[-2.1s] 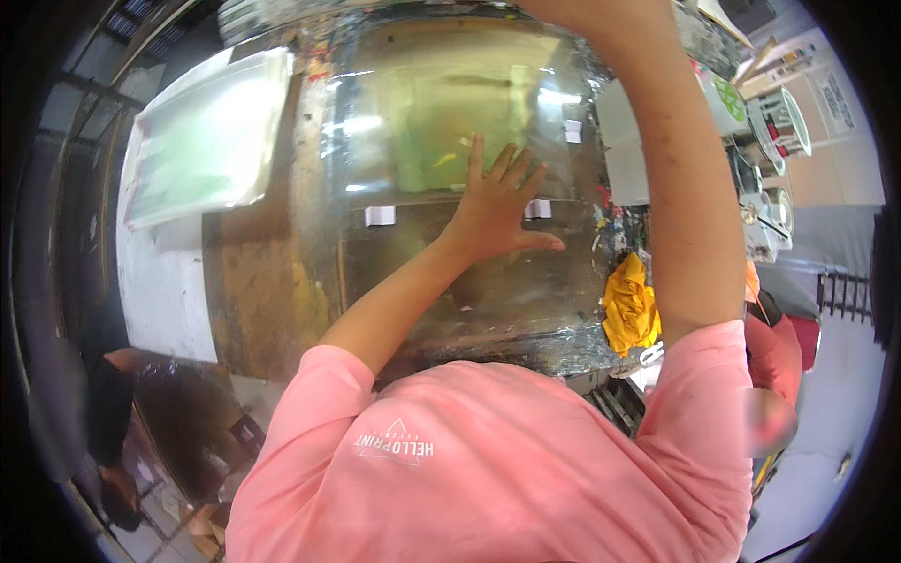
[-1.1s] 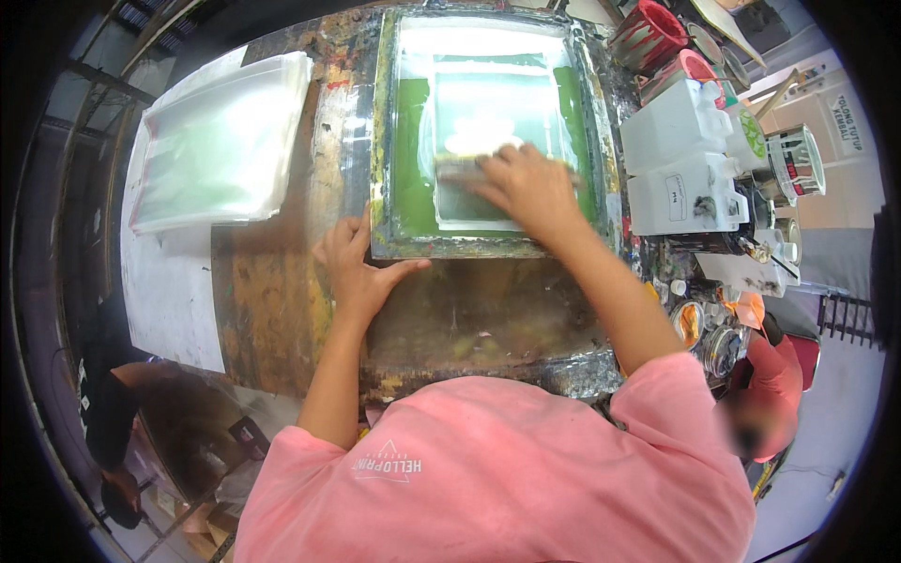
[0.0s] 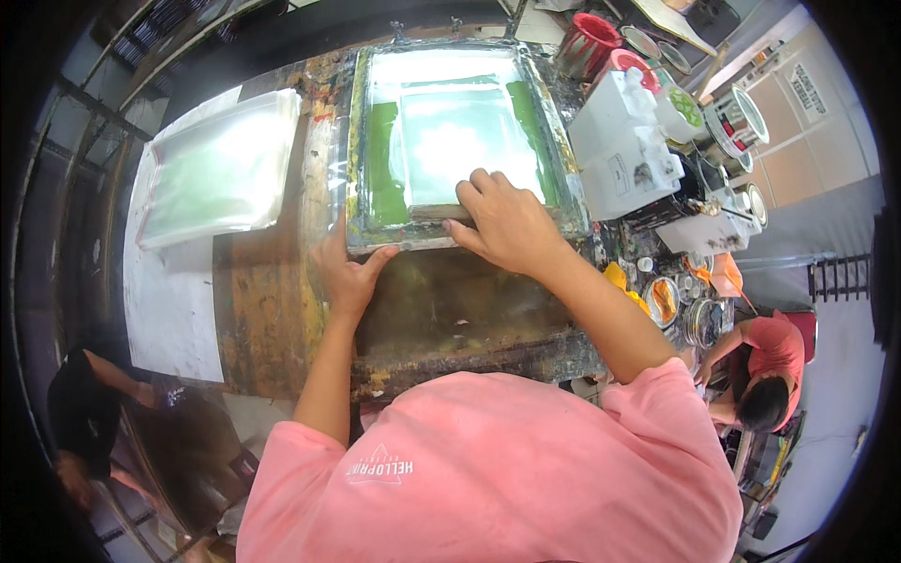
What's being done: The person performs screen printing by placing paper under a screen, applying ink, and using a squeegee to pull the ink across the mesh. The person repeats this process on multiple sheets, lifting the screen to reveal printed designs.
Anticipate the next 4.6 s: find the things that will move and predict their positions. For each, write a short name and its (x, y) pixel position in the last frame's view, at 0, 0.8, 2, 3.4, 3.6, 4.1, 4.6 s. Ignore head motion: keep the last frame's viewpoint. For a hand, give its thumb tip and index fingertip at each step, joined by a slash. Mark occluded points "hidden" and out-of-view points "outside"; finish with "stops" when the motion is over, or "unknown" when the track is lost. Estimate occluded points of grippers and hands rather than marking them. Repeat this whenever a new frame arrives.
screen printing frame with green mesh: (458, 144) (452, 44) (423, 50) (431, 48) (450, 43) (460, 40) (446, 81)
wooden squeegee: (476, 213) hidden (457, 3) (441, 6) (440, 10) hidden hidden
clear plastic sheet: hidden (454, 154) (239, 186) (187, 453) (187, 453) hidden hidden
clear plastic sheet: hidden hidden hidden (310, 160) (434, 160) (455, 163) (442, 174)
left hand: (395, 247)/(344, 210) (376, 221)/(356, 217) (177, 209)/(182, 207) (381, 187)/(365, 182) (505, 240)/(470, 179) (553, 265)/(523, 189) (400, 150)/(365, 131)
right hand: (452, 221)/(469, 197) outside/(485, 11) (434, 15)/outside (431, 1)/(483, 6) outside/(482, 3) outside (437, 41)/(485, 32)

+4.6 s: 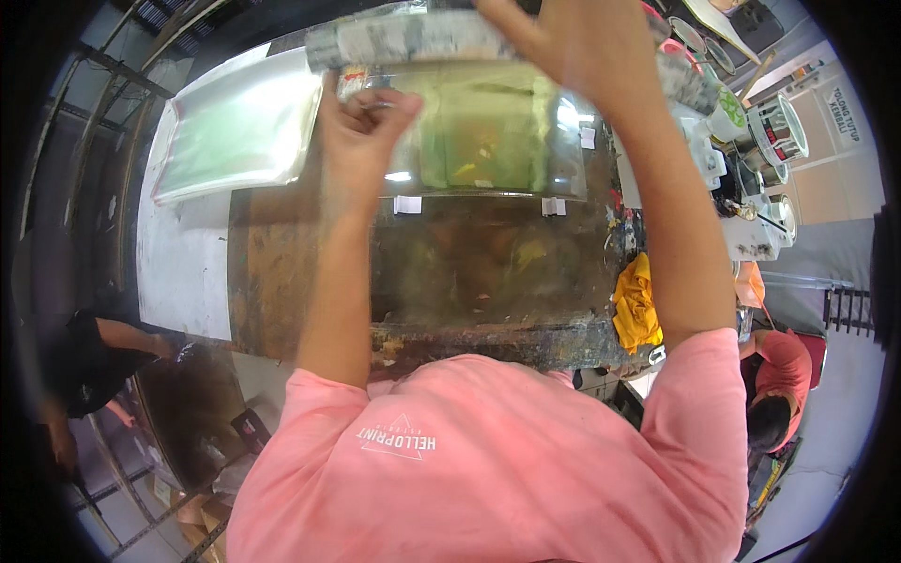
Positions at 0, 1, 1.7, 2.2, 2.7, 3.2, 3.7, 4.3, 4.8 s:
screen printing frame with green mesh: (493, 39) (490, 123) (489, 114) (494, 99) (496, 4) outside outside (457, 1) outside
wooden squeegee: hidden (498, 139) (497, 84) (507, 152) outside outside outside outside outside
clear plastic sheet: (479, 138) hidden hidden hidden (485, 124) (460, 60) (204, 162) (107, 336) (107, 336)
left hand: (437, 109)/(399, 88) (433, 242)/(384, 187) (435, 234)/(375, 173) (413, 177)/(359, 141) (386, 188)/(361, 179) (313, 87)/(317, 92) (142, 223)/(144, 224) (269, 165)/(259, 149) (353, 141)/(353, 130)
right hand: outside (477, 156)/(491, 138) (475, 93)/(489, 80) (490, 159)/(512, 134) outside outside outside outside outside

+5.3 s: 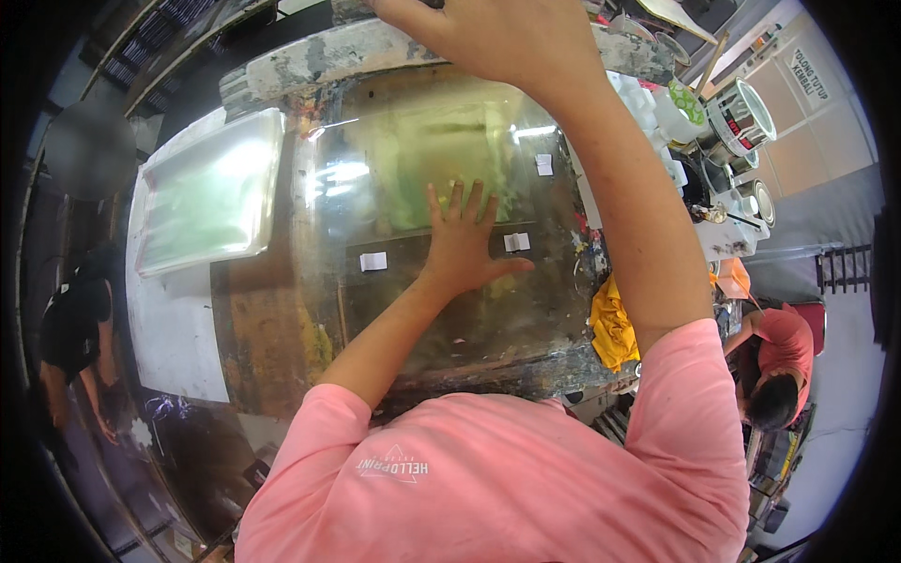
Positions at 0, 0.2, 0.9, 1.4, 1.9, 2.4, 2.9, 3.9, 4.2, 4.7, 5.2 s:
screen printing frame with green mesh: (422, 45) (417, 47) (408, 51) (439, 152) (442, 160) (442, 158) (437, 149) (404, 32) (384, 49) (377, 69) (382, 53)
wooden squeegee: (401, 7) (414, 46) (447, 160) (462, 213) (454, 162) (444, 104) (457, 213) outside outside (424, 14) (414, 0)
clear plastic sheet: (429, 169) (436, 175) (420, 187) hidden hidden hidden hidden (431, 145) (266, 177) (131, 434) (131, 434)
left hand: (527, 268)/(493, 194) (542, 276)/(509, 200) (522, 249)/(485, 187) (401, 272)/(351, 230) (405, 289)/(351, 241) (405, 284)/(341, 232) (384, 248)/(325, 210) (314, 149)/(313, 150) (163, 234)/(169, 233) (159, 277)/(128, 280) (214, 220)/(217, 207)
right hand: outside outside/(459, 2) (393, 7)/(461, 5) (450, 232)/(462, 212) (430, 179)/(444, 162) (420, 118)/(433, 104) (444, 222)/(465, 197) outside outside (420, 8)/(478, 7) outside

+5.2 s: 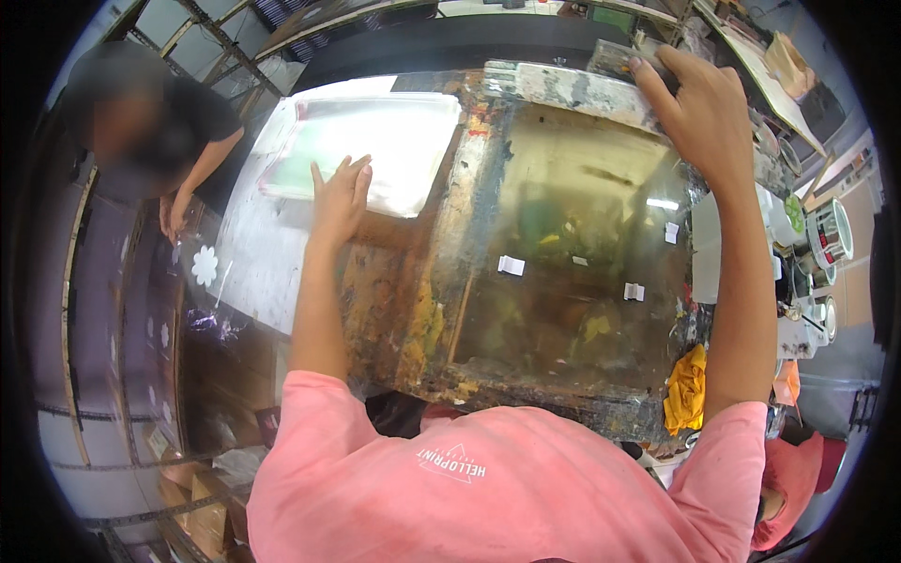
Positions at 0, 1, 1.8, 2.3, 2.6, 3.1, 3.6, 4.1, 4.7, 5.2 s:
screen printing frame with green mesh: (598, 96) (632, 103) (599, 187) (595, 194) (592, 195) (596, 195) (591, 203) (594, 200) (623, 167) (630, 100)
wooden squeegee: (633, 65) hidden (609, 237) (604, 125) (601, 172) (597, 265) (601, 177) (603, 178) (647, 164) (636, 64)
clear plastic sheet: hidden (584, 210) hidden hidden hidden hidden hidden hidden (602, 231) (585, 208)
left hand: (372, 171)/(373, 162) (642, 326)/(634, 254) (537, 264)/(500, 212) (527, 300)/(489, 235) (526, 296)/(487, 235) (526, 287)/(491, 234) (519, 301)/(489, 249) (522, 295)/(484, 235) (529, 196)/(470, 153) (499, 228)/(491, 228)
right hand: (638, 66)/(662, 65) (639, 45)/(667, 70) (609, 235)/(605, 208) (590, 126)/(586, 113) (582, 178)/(591, 169) (580, 277)/(593, 262) (580, 185)/(590, 173) (582, 183)/(594, 174) (616, 165)/(640, 158) (633, 53)/(665, 75)

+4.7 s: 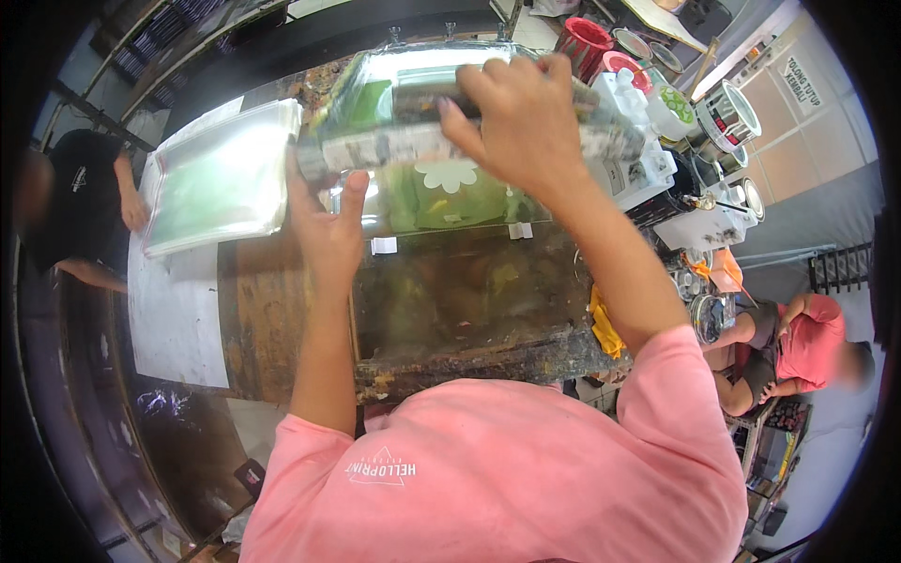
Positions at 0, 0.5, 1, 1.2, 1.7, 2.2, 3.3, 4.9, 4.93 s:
screen printing frame with green mesh: (458, 113) (437, 41) (427, 34) (406, 41) (410, 51) (415, 46) (446, 50) (452, 159) (452, 158)
wooden squeegee: (479, 100) (437, 1) outside outside (442, 6) (440, 1) hidden (455, 119) (455, 115)
clear plastic sheet: (448, 186) (442, 166) (368, 142) (250, 160) (147, 224) (147, 224) hidden hidden hidden
clear plastic sheet: hidden hidden hidden hidden hidden (218, 180) (455, 166) hidden hidden
left hand: (367, 176)/(305, 152) (363, 215)/(357, 218) (232, 160)/(233, 160) (154, 202)/(156, 203) (214, 218)/(195, 197) (246, 189)/(248, 185) (513, 267)/(492, 195) (409, 280)/(356, 227) (408, 279)/(355, 226)
right hand: (442, 113)/(471, 96) outside/(477, 3) outside outside (436, 6)/outside (429, 5)/(476, 4) outside/(481, 5) (433, 135)/(445, 120) (432, 126)/(445, 113)

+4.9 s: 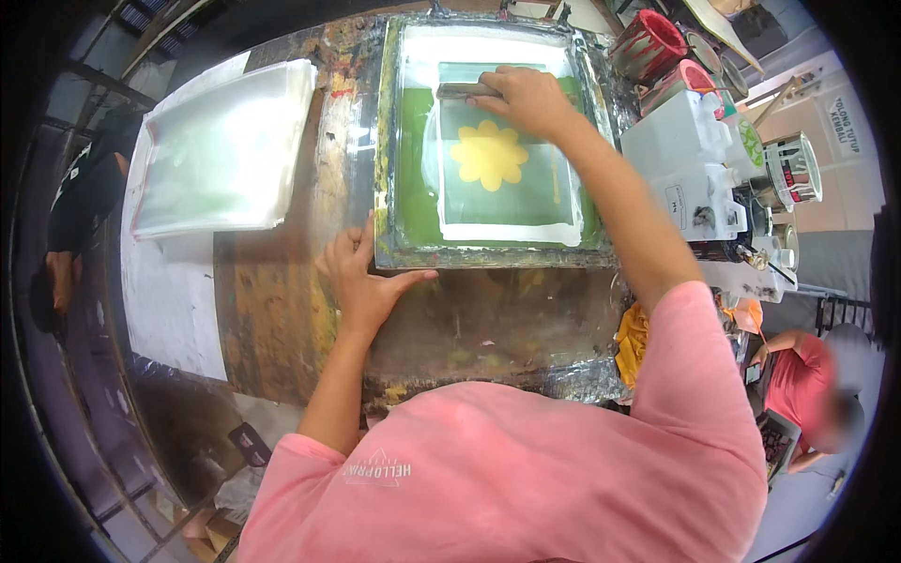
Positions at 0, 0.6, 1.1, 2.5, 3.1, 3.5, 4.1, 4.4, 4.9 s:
screen printing frame with green mesh: (493, 144) (493, 139) (527, 107) (466, 11) (464, 24) (477, 14) (535, 23) (526, 25) (511, 33)
wooden squeegee: (500, 91) (511, 180) (557, 100) outside outside outside hidden hidden hidden
clear plastic sheet: hidden hidden (508, 203) (188, 166) (86, 345) (86, 345) (86, 345) (86, 345) hidden
clear plastic sheet: hidden hidden hidden hidden (210, 166) (210, 163) (478, 143) (488, 154) (478, 158)
left hand: (429, 276)/(372, 213) (430, 264)/(367, 208) (397, 169)/(310, 125) (118, 223)/(122, 221) (241, 197)/(230, 173) (212, 162)/(223, 150) (571, 264)/(547, 184) (575, 276)/(552, 195) (572, 277)/(560, 198)
right hand: (472, 101)/(487, 86) (480, 196)/(502, 174) (509, 96)/(555, 82) outside outside outside outside outside outside

